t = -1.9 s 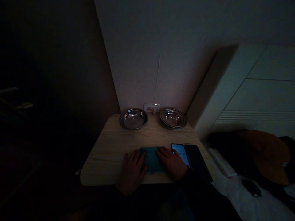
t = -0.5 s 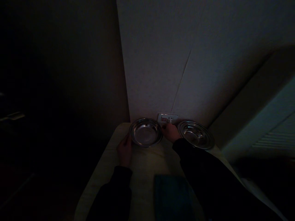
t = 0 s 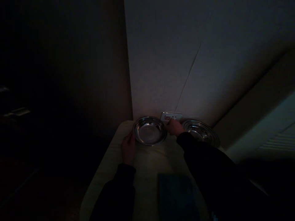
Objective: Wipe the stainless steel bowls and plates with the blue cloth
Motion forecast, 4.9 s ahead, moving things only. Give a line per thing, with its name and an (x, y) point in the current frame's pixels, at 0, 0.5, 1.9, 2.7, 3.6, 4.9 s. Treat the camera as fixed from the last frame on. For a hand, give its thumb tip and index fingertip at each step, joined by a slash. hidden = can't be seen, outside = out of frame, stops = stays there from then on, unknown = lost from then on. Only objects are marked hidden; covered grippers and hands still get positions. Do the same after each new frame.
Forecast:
wide stainless steel bowl: (150, 131) (150, 130) (138, 169) hidden outside outside
blue cloth: (177, 196) (177, 196) (177, 196) (180, 197) (168, 203) (167, 197)
left hand: (134, 134)/(134, 131) (134, 134)/(134, 130) (107, 171)/(103, 158) unknown

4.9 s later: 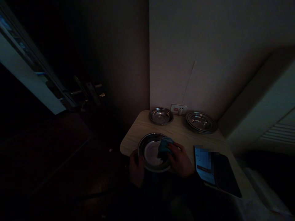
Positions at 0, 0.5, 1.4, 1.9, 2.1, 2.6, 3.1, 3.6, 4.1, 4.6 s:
wide stainless steel bowl: (156, 152) (157, 152) (163, 150) (163, 149) (164, 150) (162, 148) (161, 146) stops
blue cloth: (165, 148) (165, 147) (164, 145) (161, 143) (163, 146) (161, 151) (158, 147) (161, 151) (159, 149) (163, 151)
left hand: (140, 154)/(138, 150) (142, 153)/(141, 150) (146, 142)/(148, 144) (146, 143)/(148, 141) (147, 142)/(149, 139) (147, 140)/(150, 137) stops
right hand: (169, 153)/(165, 147) (170, 152)/(165, 146) (165, 152)/(164, 150) (162, 148)/(160, 143) (161, 153)/(159, 150) (160, 157)/(157, 158) (157, 153)/(156, 155) (161, 156)/(157, 158) stops

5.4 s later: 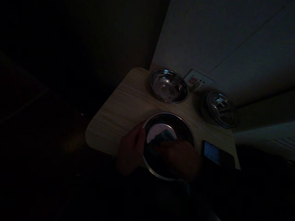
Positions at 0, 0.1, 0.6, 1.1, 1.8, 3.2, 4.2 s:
wide stainless steel bowl: (169, 146) (168, 146) (168, 147) (167, 143) (167, 143) (163, 134) (161, 131)
blue cloth: (160, 141) (159, 137) (160, 141) (156, 129) (155, 128) (155, 120) (153, 120)
left hand: (144, 129)/(148, 122) (144, 129)/(147, 122) (143, 129)/(145, 122) (143, 129)/(145, 121) (142, 128)/(143, 122) (138, 126)/(140, 118) (136, 126)/(136, 118)
right hand: (163, 155)/(154, 151) (161, 154)/(155, 151) (155, 154)/(152, 150) (151, 139)/(149, 138) (151, 137)/(149, 137) (149, 129)/(147, 131) (149, 131)/(146, 133)

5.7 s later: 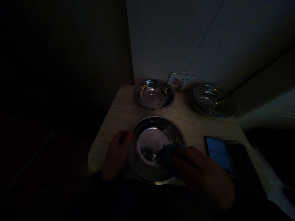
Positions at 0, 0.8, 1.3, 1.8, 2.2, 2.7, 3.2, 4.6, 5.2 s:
wide stainless steel bowl: (157, 149) (161, 153) (160, 153) (162, 152) (162, 152) (164, 156) (165, 158) (162, 151) (161, 146)
blue cloth: (170, 155) (168, 146) (164, 146) (153, 138) (156, 135) (158, 141) (156, 149) (153, 145) (151, 130)
left hand: (132, 131)/(133, 136) (134, 138)/(139, 134) (134, 138)/(140, 135) (135, 139)/(141, 136) (136, 140)/(142, 136) (137, 140)/(143, 137) (136, 140)/(142, 137) (135, 139)/(142, 137) (135, 140)/(140, 135)
right hand: (177, 165)/(168, 158) (164, 161)/(162, 162) (157, 158)/(157, 160) (151, 157)/(151, 158) (152, 154)/(152, 154) (154, 156)/(154, 156) (150, 157)/(149, 157) (147, 148)/(148, 150) (146, 138)/(148, 139)

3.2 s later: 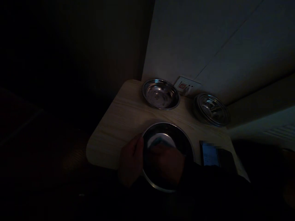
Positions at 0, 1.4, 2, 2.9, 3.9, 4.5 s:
wide stainless steel bowl: (167, 157) (166, 149) (164, 145) stops
blue cloth: (157, 147) (154, 142) (154, 128) (153, 145) hidden (158, 128)
right hand: (150, 154)/(148, 154) (149, 145)/(148, 147) (149, 135)/(149, 136) (149, 152)/(148, 152) unknown

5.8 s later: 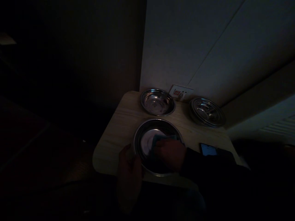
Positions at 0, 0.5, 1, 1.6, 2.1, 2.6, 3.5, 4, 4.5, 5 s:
wide stainless steel bowl: (158, 147) (161, 151) (161, 151) (161, 149) (162, 153) (162, 151) (161, 151) (160, 150) (161, 145) (162, 150)
blue cloth: (159, 144) (165, 143) (159, 144) (155, 134) (160, 143) (154, 135) (151, 146) (153, 151) (155, 129) (150, 149)
left hand: (136, 152)/(131, 145) (139, 140)/(141, 135) (138, 142)/(141, 139) (139, 144)/(141, 137) (138, 144)/(138, 136) (138, 146)/(138, 137) (137, 144)/(137, 136) (137, 143)/(136, 135) (138, 142)/(137, 134) (139, 141)/(139, 134)
right hand: (156, 154)/(156, 156) (159, 157)/(158, 159) (151, 152)/(151, 155) (151, 143)/(151, 144) (157, 147)/(157, 150) (149, 147)/(148, 148) (148, 152)/(147, 151) (152, 162)/(151, 163) (149, 134)/(147, 134) (153, 157)/(149, 158)

